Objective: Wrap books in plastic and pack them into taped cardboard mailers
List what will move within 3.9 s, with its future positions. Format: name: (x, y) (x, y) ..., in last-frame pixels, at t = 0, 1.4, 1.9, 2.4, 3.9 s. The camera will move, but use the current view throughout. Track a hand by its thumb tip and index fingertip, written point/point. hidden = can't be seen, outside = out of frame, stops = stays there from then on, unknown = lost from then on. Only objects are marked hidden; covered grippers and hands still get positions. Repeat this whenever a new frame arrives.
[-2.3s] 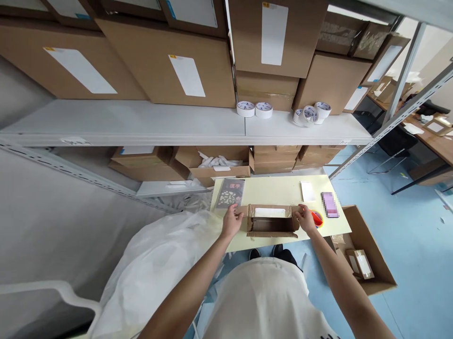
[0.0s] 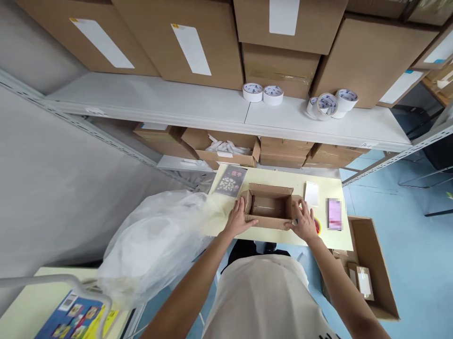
small cardboard box with white labels: (270, 206) (270, 209) (268, 205) (266, 216) (265, 206)
plastic-wrapped dark book: (231, 181) (232, 181) (215, 171) (265, 197) (265, 201)
left hand: (256, 220)/(242, 196) (226, 190)/(225, 188) (200, 181)/(202, 176) (253, 190)/(259, 188) (247, 220)/(243, 191)
right hand: (288, 221)/(295, 202) (281, 222)/(291, 204) (279, 221)/(291, 203) (279, 219)/(290, 202) (293, 210)/(295, 197)

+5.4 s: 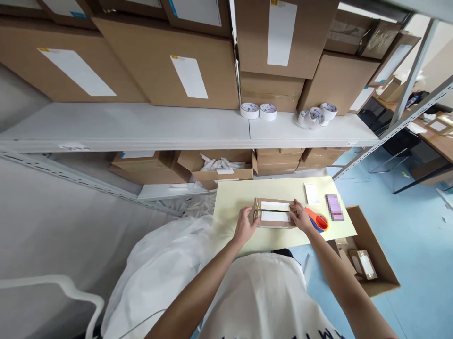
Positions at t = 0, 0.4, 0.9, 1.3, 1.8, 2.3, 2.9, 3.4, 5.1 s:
small cardboard box with white labels: (275, 213) (276, 213) (278, 211) (279, 211) (278, 210) (275, 218) (270, 223) (271, 224) (275, 222)
orange and blue tape dispenser: (318, 220) (318, 220) (318, 220) (318, 220) (314, 219) (290, 204) (286, 213) (287, 214) (295, 215)
left hand: (257, 218)/(254, 206) (266, 229)/(264, 202) (272, 226)/(267, 204) (276, 224)/(270, 206) (277, 224)/(274, 207) (274, 233)/(273, 213) (268, 222)/(268, 212) (270, 209)/(270, 214) (258, 222)/(251, 211)
right hand: (290, 213)/(289, 208) (287, 229)/(289, 206) (290, 223)/(289, 204) (299, 222)/(300, 205) (312, 227)/(314, 218) (297, 198)/(295, 202) (285, 204)/(287, 211) (286, 206)/(288, 212) (294, 207)/(299, 216)

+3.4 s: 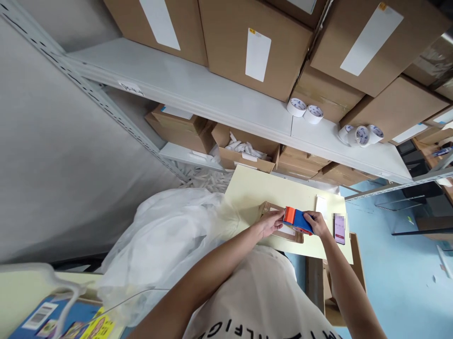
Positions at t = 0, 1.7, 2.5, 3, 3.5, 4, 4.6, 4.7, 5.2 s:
small cardboard box with white labels: (281, 225) (282, 223) (281, 223) (272, 220) (269, 220) (268, 217) (266, 216) (263, 217) (268, 217)
orange and blue tape dispenser: (299, 220) (304, 224) (314, 228) (301, 222) (310, 226) (309, 221) (318, 233) stops
left hand: (286, 210)/(283, 215) (267, 217)/(261, 204) (272, 234)/(284, 208) (281, 236)/(282, 206) (293, 237)/(297, 217) (297, 237)/(296, 222) (260, 219)/(249, 205) (257, 218)/(248, 207) (258, 231)/(254, 216)
right hand: (302, 213)/(299, 219) (308, 217)/(309, 226) (321, 221)/(324, 231) (309, 215)/(311, 222) (316, 221)/(319, 225) (316, 224)/(318, 226) (308, 241)/(315, 223) (296, 242)/(306, 218) (284, 236)/(289, 221)

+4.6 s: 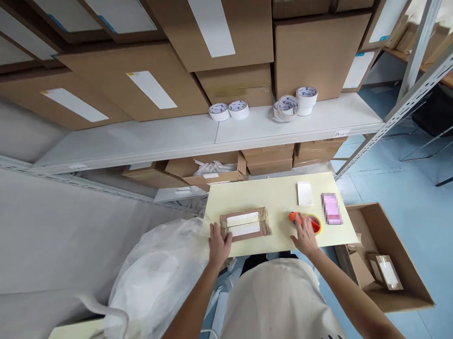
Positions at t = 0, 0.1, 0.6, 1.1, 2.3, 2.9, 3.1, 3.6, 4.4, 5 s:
orange and blue tape dispenser: (306, 222) (305, 225) (305, 225) (305, 225) (305, 225) (292, 237) (291, 235) (280, 240) (281, 236) (263, 254)
left hand: (229, 232)/(217, 221) (227, 232)/(220, 223) (231, 244)/(229, 229) (225, 230)/(226, 222) (239, 230)/(239, 216) (287, 219)/(288, 220) (290, 223)/(287, 225) (279, 223)/(278, 226) (273, 217)/(269, 217) (261, 218)/(259, 215)
right hand: (293, 235)/(294, 214) (279, 241)/(280, 214) (262, 239)/(267, 221) (254, 234)/(262, 220) (295, 238)/(300, 228) (297, 240)/(293, 237) (294, 243)/(289, 243) (285, 246)/(280, 247) (286, 231)/(277, 243) (266, 249)/(257, 262)

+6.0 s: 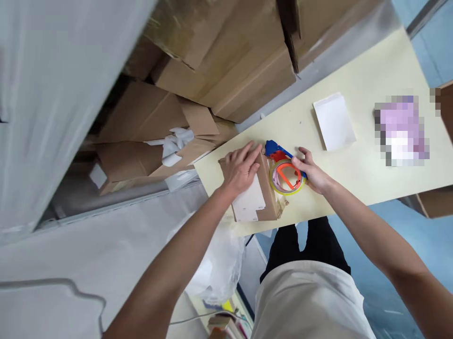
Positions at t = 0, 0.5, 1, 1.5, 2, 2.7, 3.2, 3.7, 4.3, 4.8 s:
small cardboard box with white labels: (250, 186) (252, 188) (251, 181) (244, 185) (249, 186) (254, 176) (254, 176) (249, 175) (239, 184) (239, 184)
orange and blue tape dispenser: (285, 169) (291, 184) (297, 224) (295, 178) (313, 212) (289, 162) (311, 219) (297, 188) (293, 178) (283, 226)
left hand: (259, 163)/(259, 145) (266, 165)/(260, 143) (249, 158)/(236, 146) (268, 163)/(262, 162) (269, 159)/(260, 164) (262, 159)/(252, 135) (261, 158)/(251, 135) (245, 169)/(218, 150) (262, 189)/(244, 162) (255, 190)/(238, 162)
right hand: (288, 160)/(290, 150) (300, 194)/(292, 164) (304, 234)/(302, 201) (306, 182)/(289, 161) (318, 220)/(306, 188) (295, 169)/(284, 143) (317, 227)/(307, 194) (297, 196)/(297, 170) (304, 189)/(288, 162) (293, 230)/(278, 209)

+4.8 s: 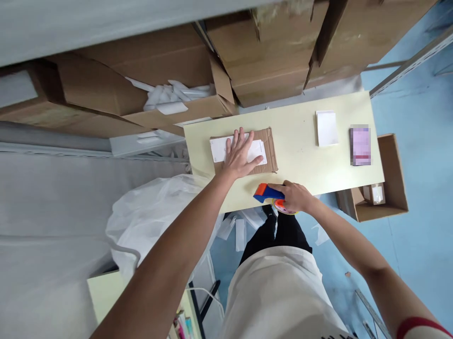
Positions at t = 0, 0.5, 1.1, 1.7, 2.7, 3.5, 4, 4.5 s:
small cardboard box with white labels: (243, 153) (241, 155) (241, 155) (241, 155) (241, 155) (256, 174) (254, 174) (254, 170)
orange and blue tape dispenser: (275, 197) (281, 208) (282, 213) outside outside stops
left hand: (263, 158)/(251, 133) (273, 233)/(267, 213) (275, 223)/(267, 193) outside (203, 171)/(200, 167) (234, 191)/(226, 166) (255, 202)/(246, 169) (258, 202)/(250, 168)
right hand: (283, 201)/(271, 183) (293, 227)/(298, 203) (296, 238)/(307, 216) (306, 18)/outside (280, 179)/(279, 158) (274, 186)/(282, 157) (264, 198)/(261, 164) (267, 200)/(259, 164)

